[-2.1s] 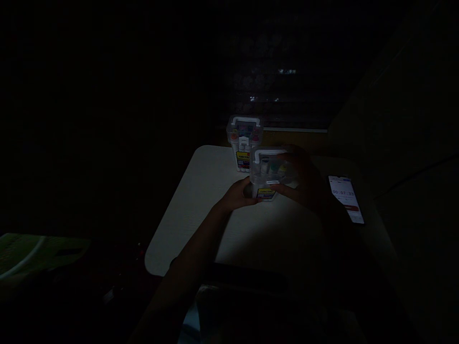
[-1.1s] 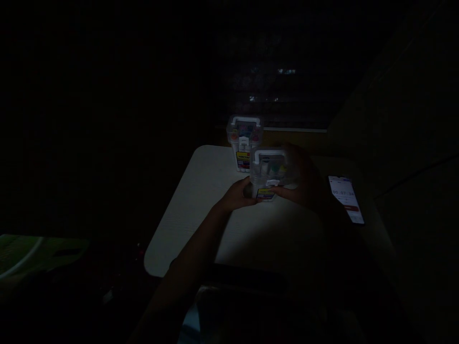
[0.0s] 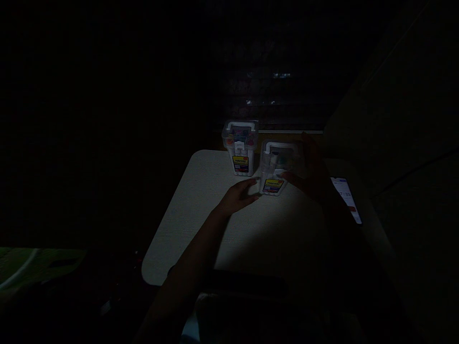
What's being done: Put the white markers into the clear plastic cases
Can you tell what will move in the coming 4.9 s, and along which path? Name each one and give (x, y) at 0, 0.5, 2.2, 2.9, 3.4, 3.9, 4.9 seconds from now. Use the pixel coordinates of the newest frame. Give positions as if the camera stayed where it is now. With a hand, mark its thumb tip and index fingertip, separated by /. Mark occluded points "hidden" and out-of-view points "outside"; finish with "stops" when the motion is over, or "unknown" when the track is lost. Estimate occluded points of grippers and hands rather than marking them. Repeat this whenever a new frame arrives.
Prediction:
clear plastic marker case: (278, 169) (282, 164) (294, 153) stops
clear plastic marker case with hinged lid: (240, 148) (240, 148) (251, 171) (253, 173) (253, 174) (254, 183) (257, 191)
clear case lid with white handle: (283, 154) (288, 148) (295, 145) stops
bunch of white markers with multicolored caps: (240, 145) (240, 145) (251, 168) (253, 170) (253, 172) (254, 181) (256, 190)
bunch of white markers with green and yellow caps: (279, 166) (282, 162) (289, 159) stops
left hand: (258, 198)/(257, 181) (255, 192)/(254, 184) (251, 196)/(245, 180) (255, 201)/(251, 183) (256, 201)/(252, 184) (255, 211)/(257, 188) (255, 214)/(256, 196)
right hand: (280, 176)/(298, 135) (286, 168)/(294, 139) (316, 159)/(329, 132) (260, 183)/(252, 177) (256, 189)/(259, 189) (261, 192)/(256, 170) (269, 188)/(270, 165)

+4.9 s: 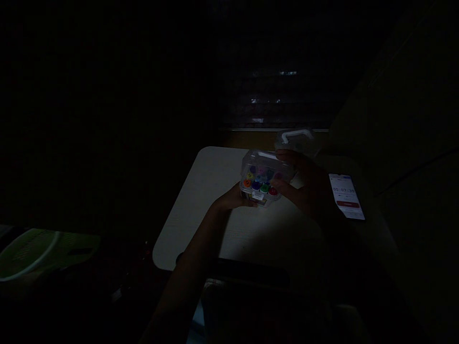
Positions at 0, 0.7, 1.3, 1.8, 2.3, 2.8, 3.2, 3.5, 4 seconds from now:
clear plastic marker case with hinged lid: (262, 180) (255, 197) (224, 187) (235, 185) (235, 186) (219, 187) (208, 187) (212, 186) (211, 183)
bunch of white markers with multicolored caps: (260, 183) (253, 201) (225, 189) (237, 188) (244, 190) (244, 191) (240, 191) (242, 192) (245, 190)
left hand: (259, 207)/(260, 191) (246, 219)/(250, 202) (217, 201)/(212, 181) (214, 187)/(219, 173) (212, 184)/(224, 170) (197, 190)/(205, 173) (190, 190)/(194, 173) (189, 188)/(196, 171) (188, 184)/(197, 170)
right hand: (274, 180)/(274, 158) (290, 157)/(278, 157) (271, 176)/(264, 172) (258, 204)/(255, 172) (263, 211)/(258, 183) (267, 208)/(261, 184) (265, 208)/(257, 182) (263, 209)/(254, 183) (258, 202)/(249, 188)

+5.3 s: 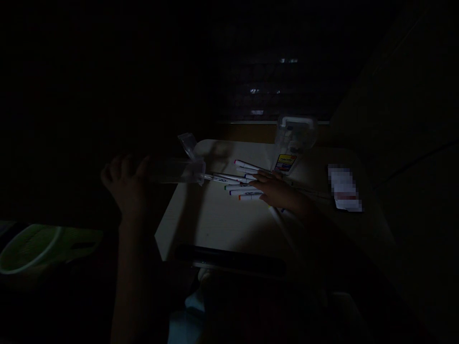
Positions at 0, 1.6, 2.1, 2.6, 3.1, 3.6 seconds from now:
clear plastic marker case: (293, 145) (293, 145) (293, 145) (291, 145) (291, 147) (291, 155)
clear plastic marker case with hinged lid: (176, 171) (218, 140) (224, 135) (237, 142) stops
clear case lid with white handle: (298, 128) (298, 128) (298, 128) (296, 128) (296, 132) (294, 148)
bunch of white markers with multicolored caps: (245, 183) (257, 189) stops
bunch of white markers with green and yellow caps: (292, 147) (292, 147) (292, 147) (290, 146) (290, 149) (288, 156)
left hand: (155, 171)/(151, 156) (229, 165)/(224, 153) (233, 158)/(228, 149) (240, 166)/(237, 155) (219, 154)/(208, 143) (281, 180)/(273, 149)
right hand: (262, 195)/(249, 186) (297, 220)/(285, 188) unknown

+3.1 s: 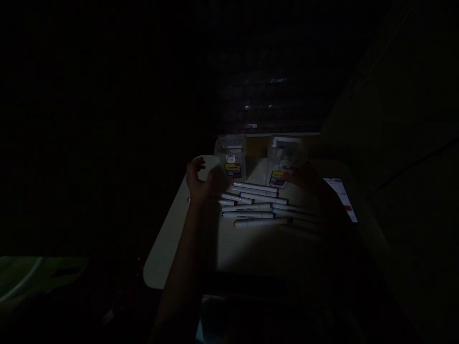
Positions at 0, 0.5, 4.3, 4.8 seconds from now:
clear plastic marker case: (285, 161) (284, 169) (275, 175) (276, 166)
clear case lid with white handle: (288, 148) (286, 163) hidden hidden
bunch of white markers with green and yellow caps: (284, 163) (282, 171) (277, 177) (280, 171)
left hand: (215, 170)/(204, 159) (277, 193)/(267, 163) (271, 187)/(265, 166) (271, 181)/(266, 161)

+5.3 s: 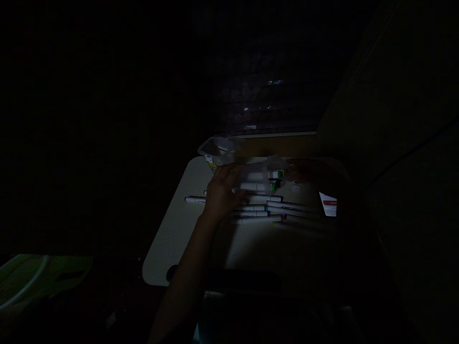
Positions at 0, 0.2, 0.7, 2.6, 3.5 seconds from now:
clear plastic marker case: (258, 179) (253, 182) (256, 186) (247, 187) (207, 166)
bunch of white markers with green and yellow caps: (262, 181) (255, 185) (258, 190) (255, 189) (255, 194)
left hand: (242, 188)/(245, 164) (238, 191)/(245, 168) (240, 192)/(252, 175) (230, 190)/(246, 170) (207, 184)/(192, 163)

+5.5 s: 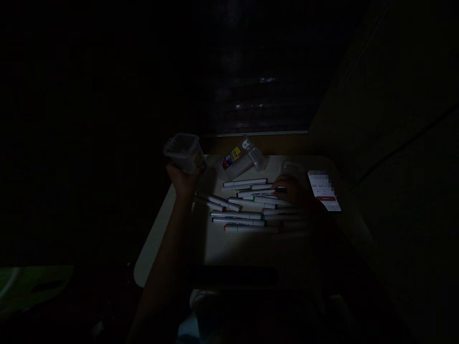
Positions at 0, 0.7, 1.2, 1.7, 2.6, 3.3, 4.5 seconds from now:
right hand: (273, 193)/(272, 192) (278, 168)/(276, 170) (279, 169)/(276, 167) (262, 177)/(257, 168) (262, 178)/(256, 167) (276, 178)/(270, 173) (265, 187)/(260, 187)

